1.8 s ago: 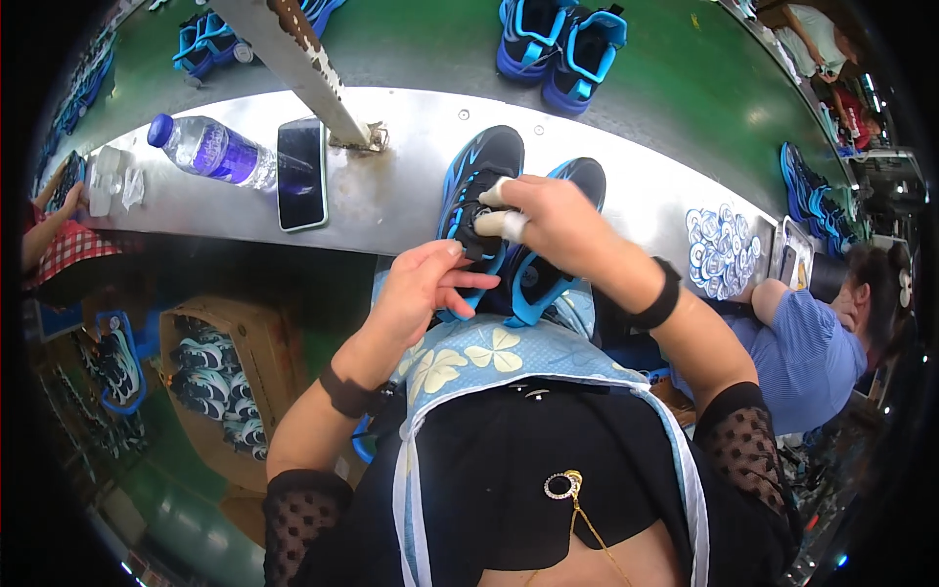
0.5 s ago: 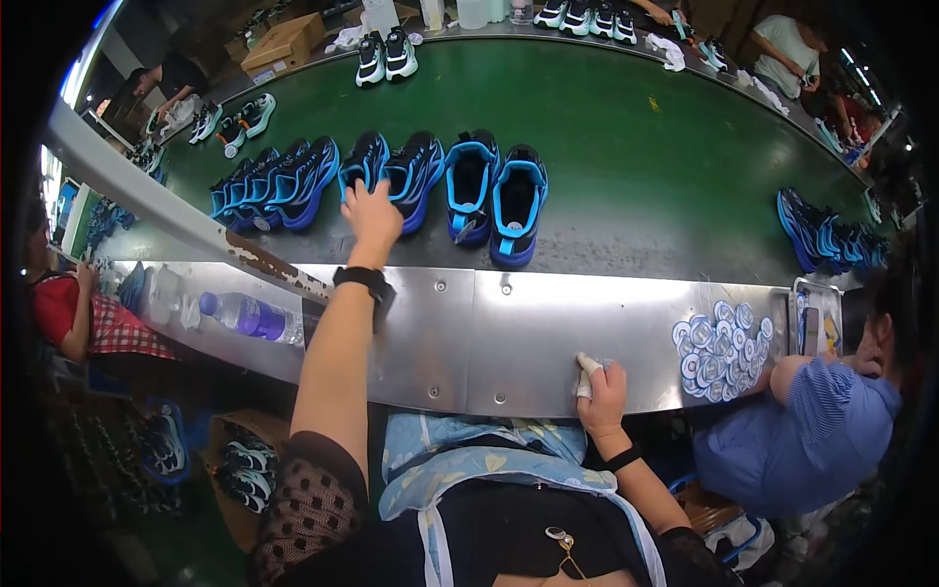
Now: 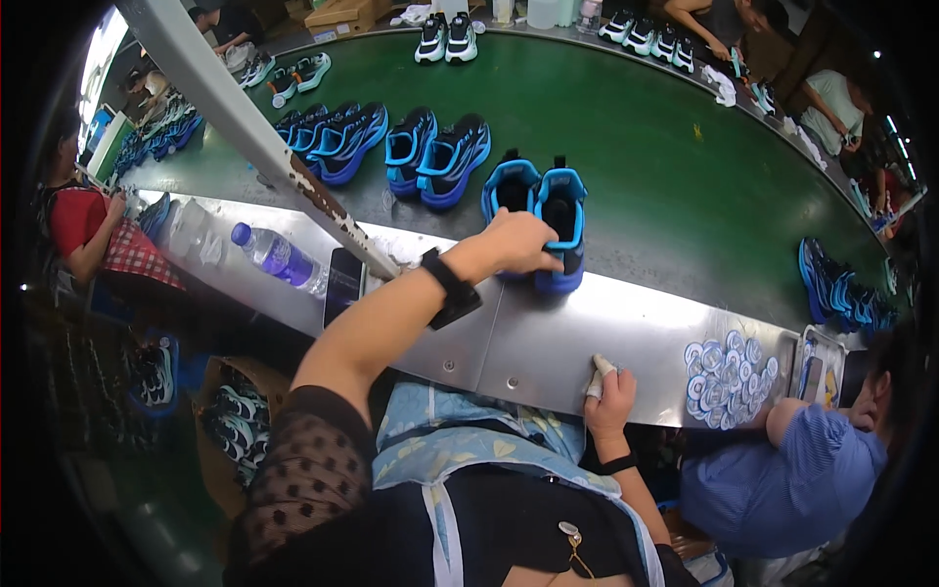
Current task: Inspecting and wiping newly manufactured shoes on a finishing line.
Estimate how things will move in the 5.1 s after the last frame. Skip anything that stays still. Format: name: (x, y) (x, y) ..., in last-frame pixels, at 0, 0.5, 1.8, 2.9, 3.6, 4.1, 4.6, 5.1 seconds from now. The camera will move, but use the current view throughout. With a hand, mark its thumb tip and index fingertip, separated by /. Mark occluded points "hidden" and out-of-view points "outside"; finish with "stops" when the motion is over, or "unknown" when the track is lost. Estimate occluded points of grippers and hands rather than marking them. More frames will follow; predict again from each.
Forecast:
black and blue sneaker: (509, 198) (477, 303) (481, 304) (490, 297) (487, 301) (456, 335) (458, 345) (464, 353)
black and blue sneaker: (559, 223) (514, 354) (505, 374) (517, 369) (517, 369) (526, 376) stops
left hand: (551, 271)/(536, 258) (457, 399)/(476, 397) (481, 380)/(489, 381) (461, 327)/(470, 333) (456, 325)/(458, 337) (442, 414)/(457, 392) (459, 375)/(466, 365) (459, 382)/(474, 366)
right hand: (599, 386)/(598, 359) (580, 371)/(576, 326) (537, 339)/(531, 296) (479, 317)/(481, 293) (474, 322)/(479, 305) (506, 393)/(502, 369) (502, 391)/(518, 371) (505, 376)/(525, 365)

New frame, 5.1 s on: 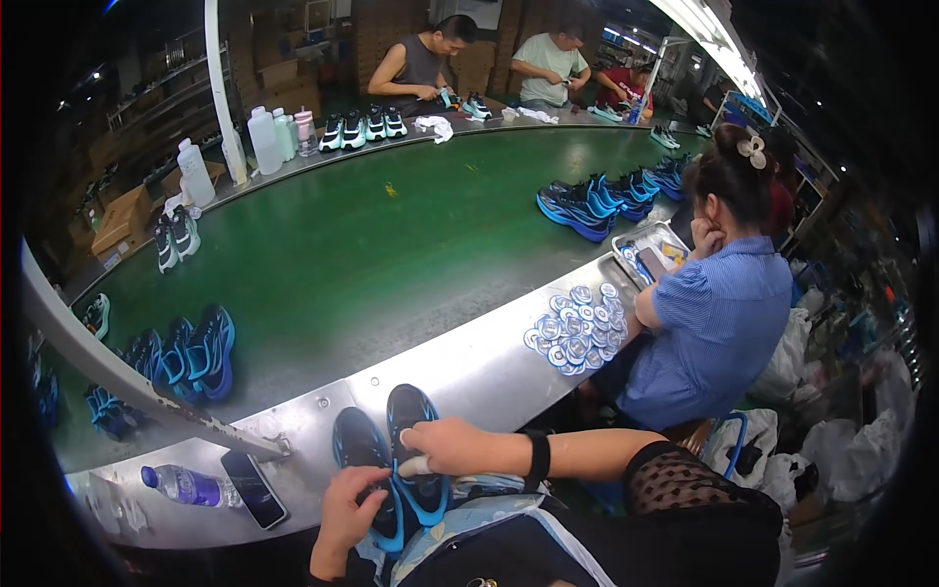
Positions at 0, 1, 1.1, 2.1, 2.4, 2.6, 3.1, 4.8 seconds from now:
left hand: (382, 495)/(381, 475) (379, 493)/(384, 474) (379, 495)/(384, 476) (410, 478)/(434, 476) (411, 471)/(436, 470) (411, 468)/(436, 473) (416, 457)/(446, 457) (398, 515)/(384, 476)
right hand: (408, 466)/(415, 448) (409, 470)/(397, 451) (411, 474)/(397, 455) (423, 474)/(399, 449) (425, 475)/(408, 450) (430, 472)/(409, 452) (433, 460)/(418, 444) (397, 464)/(367, 446)

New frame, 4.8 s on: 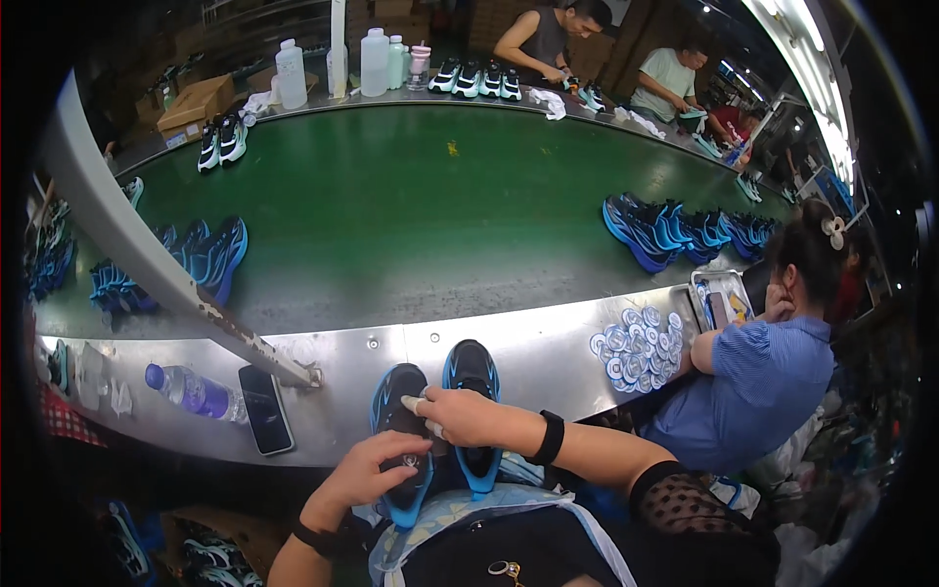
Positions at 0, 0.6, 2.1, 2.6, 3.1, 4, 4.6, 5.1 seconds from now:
black and blue sneaker: (403, 437) (395, 433) (391, 439) (392, 439) (397, 445) (352, 262) (304, 254) (304, 254)
black and blue sneaker: (472, 411) (472, 411) (472, 411) (472, 411) (472, 411) (409, 279) (346, 243) (346, 243)
left hand: (417, 479)/(417, 437) (410, 459)/(406, 420) (420, 474)/(385, 417) (420, 467)/(385, 414) (417, 472)/(373, 410) (364, 277)/(371, 298) (379, 319)/(374, 298) (394, 448)/(383, 421)
right hand: (430, 426)/(405, 399) (440, 420)/(405, 391) (397, 463)/(389, 441) (427, 461)/(396, 434) (436, 457)/(405, 440) (505, 401)/(500, 379) stops

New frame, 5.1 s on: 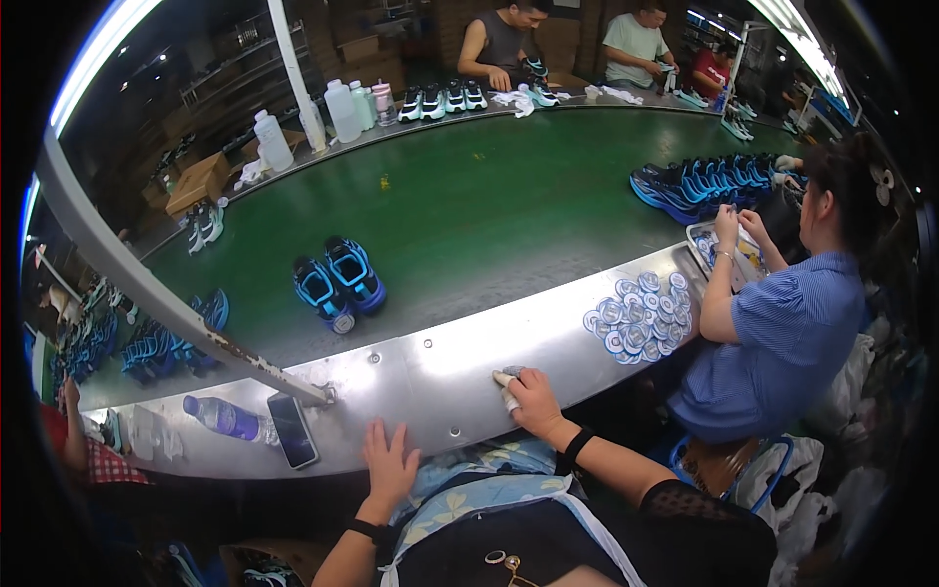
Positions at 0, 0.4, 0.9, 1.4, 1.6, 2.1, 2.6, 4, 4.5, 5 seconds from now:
right hand: (511, 398)/(498, 376) (514, 395)/(499, 374) (513, 394)/(499, 374) (514, 397)/(501, 377) (514, 399)/(503, 379) (516, 399)/(502, 380) (500, 417)/(481, 397) stops

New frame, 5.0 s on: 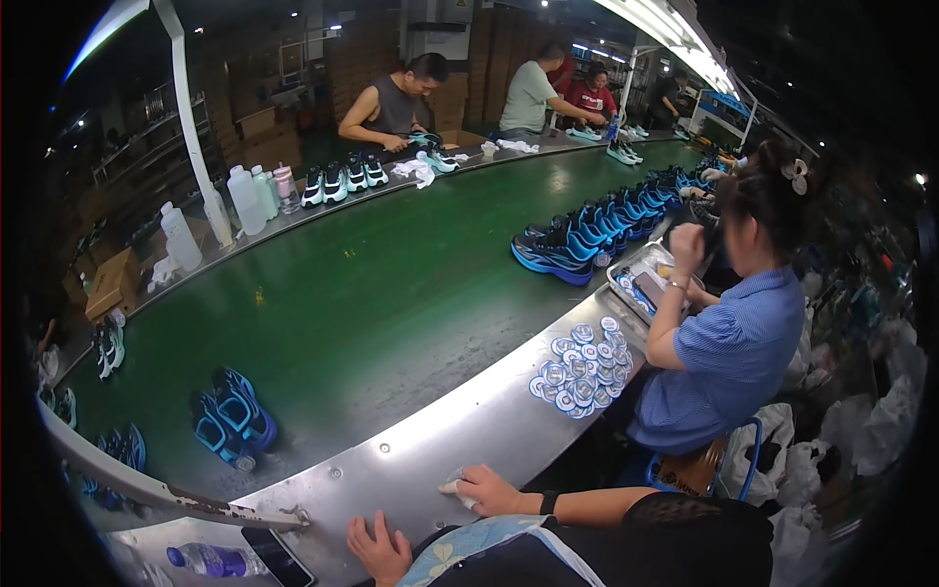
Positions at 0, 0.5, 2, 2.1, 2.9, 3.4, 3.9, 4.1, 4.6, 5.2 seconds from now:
black and blue sneaker: (549, 258) (549, 258) (549, 258) (549, 258) (549, 258) (549, 258) (549, 258) (549, 258) (549, 258) (489, 282)
black and blue sneaker: (568, 245) (568, 245) (568, 245) (568, 245) (568, 245) (568, 245) (568, 245) (568, 245) (568, 245) (517, 259)
right hand: (469, 500)/(449, 488) (468, 500)/(446, 489) (466, 497)/(443, 488) (467, 497)/(443, 488) (466, 497)/(445, 488) (468, 496)/(444, 488) (467, 498)/(443, 489) (465, 496)/(447, 488) (573, 291)/(567, 269) (515, 323)/(522, 306)

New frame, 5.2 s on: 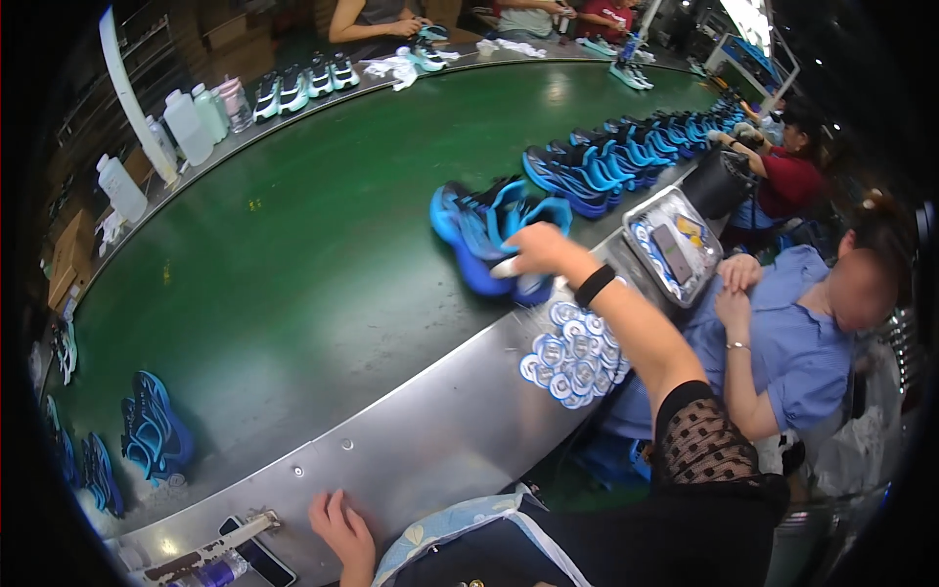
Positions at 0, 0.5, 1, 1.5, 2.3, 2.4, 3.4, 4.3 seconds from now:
black and blue sneaker: (469, 239) (300, 498) stops
black and blue sneaker: (521, 235) (357, 510) (340, 522) (364, 507) (366, 483) (366, 484) (366, 495) (375, 505)
round blue and white tag: hidden (445, 324) (445, 324) (445, 324) (459, 278) (458, 278) (509, 385) hidden
left hand: (351, 515)/(332, 493) (305, 515)/(278, 493) (404, 538)/(404, 531) (374, 533)/(383, 525) (386, 540)/(389, 533) (386, 540)/(389, 533) (384, 538)/(390, 526) (376, 534)/(390, 526)
right hand: (500, 277)/(508, 251) (386, 584)/(346, 554) (395, 492)/(332, 501) (418, 503)/(350, 499) (471, 273)/(473, 260) (470, 273)/(472, 261) (530, 352)/(517, 339) (403, 498)/(361, 501)

